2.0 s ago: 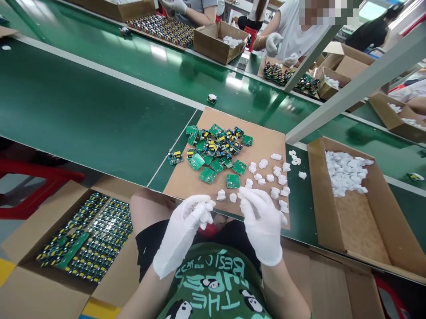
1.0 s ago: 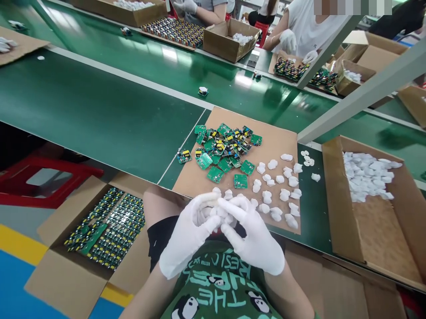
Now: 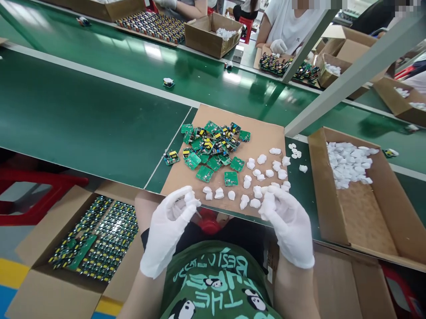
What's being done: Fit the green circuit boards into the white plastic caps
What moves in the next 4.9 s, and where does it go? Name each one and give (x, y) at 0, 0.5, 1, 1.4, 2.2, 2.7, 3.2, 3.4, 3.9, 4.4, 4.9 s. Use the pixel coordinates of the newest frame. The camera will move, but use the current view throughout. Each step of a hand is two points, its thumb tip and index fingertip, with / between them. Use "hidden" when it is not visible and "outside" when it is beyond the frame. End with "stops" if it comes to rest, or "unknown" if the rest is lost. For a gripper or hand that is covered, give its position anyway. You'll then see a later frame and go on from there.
green circuit board: (204, 175) (204, 175) (208, 173) (205, 172) (230, 216) (233, 222) (235, 228) (238, 228) (219, 233) (216, 234) (232, 244)
white plastic cap: (268, 205) (263, 205) (276, 215) (284, 217) (257, 225) (249, 216) (244, 226) (244, 222) (227, 230) (216, 238) (229, 241)
white plastic cap: (190, 200) (192, 189) stops
left hand: (195, 201)/(190, 190) (195, 193)/(197, 180) (211, 175)/(203, 160) (215, 174)/(207, 158) (220, 209)/(224, 198) (236, 233)/(232, 201) (234, 235)/(229, 208) (238, 237)/(228, 204) (210, 223)/(219, 205) (227, 235)/(226, 236) (236, 241)/(245, 239)
right hand: (263, 207)/(270, 188) (260, 210)/(265, 192) (273, 223)/(271, 200) (277, 226)/(280, 218) (246, 223)/(251, 216) (249, 219)/(247, 209) (247, 235)/(248, 222) (244, 237)/(251, 216) (226, 239)/(234, 229) (217, 253)/(218, 239) (236, 272)/(229, 241)

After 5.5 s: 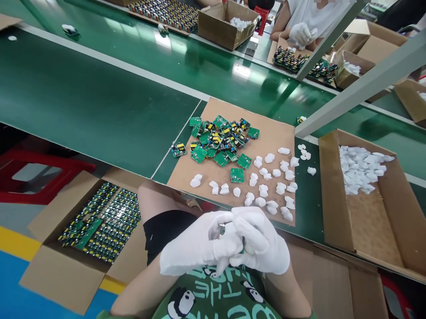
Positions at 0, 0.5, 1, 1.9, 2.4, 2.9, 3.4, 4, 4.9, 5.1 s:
green circuit board: (233, 237) (230, 244) (231, 249) (230, 247) (230, 245) (229, 242) (259, 158) (282, 94) stops
green circuit board: (198, 154) (198, 154) (198, 154) (198, 154) (198, 154) (198, 154) (198, 154) (199, 154) (203, 193) (214, 205)
white plastic cap: (232, 237) (227, 242) (228, 247) (228, 245) (227, 244) (226, 241) (259, 156) (284, 90) stops
white plastic cap: (196, 181) (196, 181) (196, 181) (196, 181) (196, 181) (196, 181) (196, 181) (207, 189) (237, 212) (250, 223)
left hand: (250, 247)/(241, 257) (235, 223)/(237, 245) (249, 253)/(234, 272) (246, 250)/(239, 262) (249, 255)/(243, 259) (247, 247)/(249, 255) (235, 212)/(242, 196) (203, 158)/(202, 145) (202, 193)/(199, 180) (211, 201)/(215, 189)
right hand: (233, 264)/(223, 223) (238, 264)/(229, 237) (235, 273)/(228, 225) (238, 266)/(230, 227) (239, 270)/(234, 233) (238, 268)/(231, 228) (241, 206)/(229, 200) (258, 128)/(256, 123) (225, 225)/(223, 207) (243, 223)/(239, 217)

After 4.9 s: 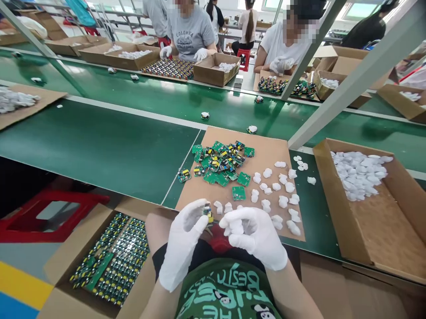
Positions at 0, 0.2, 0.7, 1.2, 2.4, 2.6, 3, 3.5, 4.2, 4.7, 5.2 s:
green circuit board: (208, 214) (218, 224) (242, 237) (242, 239) (239, 236) (235, 240) (228, 248) (234, 258) (244, 261) (239, 256) (236, 257)
white plastic cap: (236, 227) (248, 236) (255, 229) (248, 236) (243, 237) (241, 242) (229, 252) (238, 261) (240, 258) (235, 255) (235, 257)
left hand: (206, 213)/(204, 202) (214, 220)/(217, 208) (233, 238)/(234, 217) (237, 249)/(232, 225) (234, 254)/(227, 229) (212, 243)/(226, 217) (238, 247)/(240, 250) (250, 266)/(253, 264) (247, 247)/(258, 262) (245, 241)/(250, 273) (259, 266)/(255, 273)
right hand: (226, 240)/(224, 224) (242, 237)/(240, 232) (254, 244)/(248, 221) (251, 236)/(246, 238) (243, 248)/(245, 239) (242, 247)/(242, 249) (229, 267)/(226, 255) (243, 285)/(240, 266) (247, 295)/(241, 253) (238, 276)/(233, 234) (236, 277)/(232, 247)

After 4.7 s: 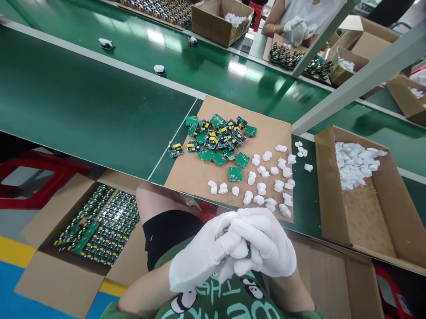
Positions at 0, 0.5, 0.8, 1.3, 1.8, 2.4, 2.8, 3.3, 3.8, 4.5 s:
green circuit board: (245, 250) (237, 246) (239, 250) (239, 253) (236, 246) (236, 240) hidden (276, 98) (221, 85) (221, 85)
green circuit board: (206, 155) (206, 155) (206, 155) (206, 155) (206, 155) (206, 155) (206, 155) (206, 155) (193, 155) (224, 207)
white plastic cap: (239, 247) (235, 247) (236, 250) (234, 253) (239, 250) (229, 237) hidden (277, 94) (222, 80) (222, 80)
white plastic cap: (256, 160) (256, 160) (256, 160) (256, 160) (256, 160) (256, 160) (256, 160) (256, 160) (257, 160) (258, 205)
left hand: (249, 229)/(247, 259) (260, 254)/(252, 258) (260, 259)/(252, 263) (250, 240)/(244, 267) (255, 249)/(246, 265) (251, 248)/(248, 261) (230, 207)/(235, 188) (207, 163)/(201, 145) (196, 159)/(189, 145) (217, 202)/(223, 189)
right hand: (235, 261)/(234, 220) (231, 261)/(229, 231) (232, 266)/(232, 234) (236, 263)/(239, 227) (238, 267)/(232, 226) (234, 254)/(236, 224) (246, 170)/(238, 165) (266, 115)/(267, 110) (259, 157)/(253, 151) (262, 202)/(252, 195)

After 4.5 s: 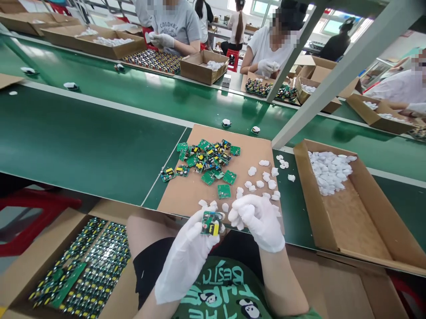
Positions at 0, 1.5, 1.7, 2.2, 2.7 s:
green circuit board: (212, 223) (214, 243) (214, 245) (222, 250) (219, 249)
white plastic cap: (238, 217) (219, 246) (215, 252) (220, 252) (222, 253)
left hand: (204, 218)/(209, 206) (225, 243)/(233, 247) (224, 238)/(225, 252) (237, 251)/(239, 254) (233, 256)/(235, 260)
right hand: (239, 213)/(233, 208) (219, 263)/(221, 250) (221, 262)/(217, 248) (228, 265)/(226, 250) (224, 270)/(216, 248)

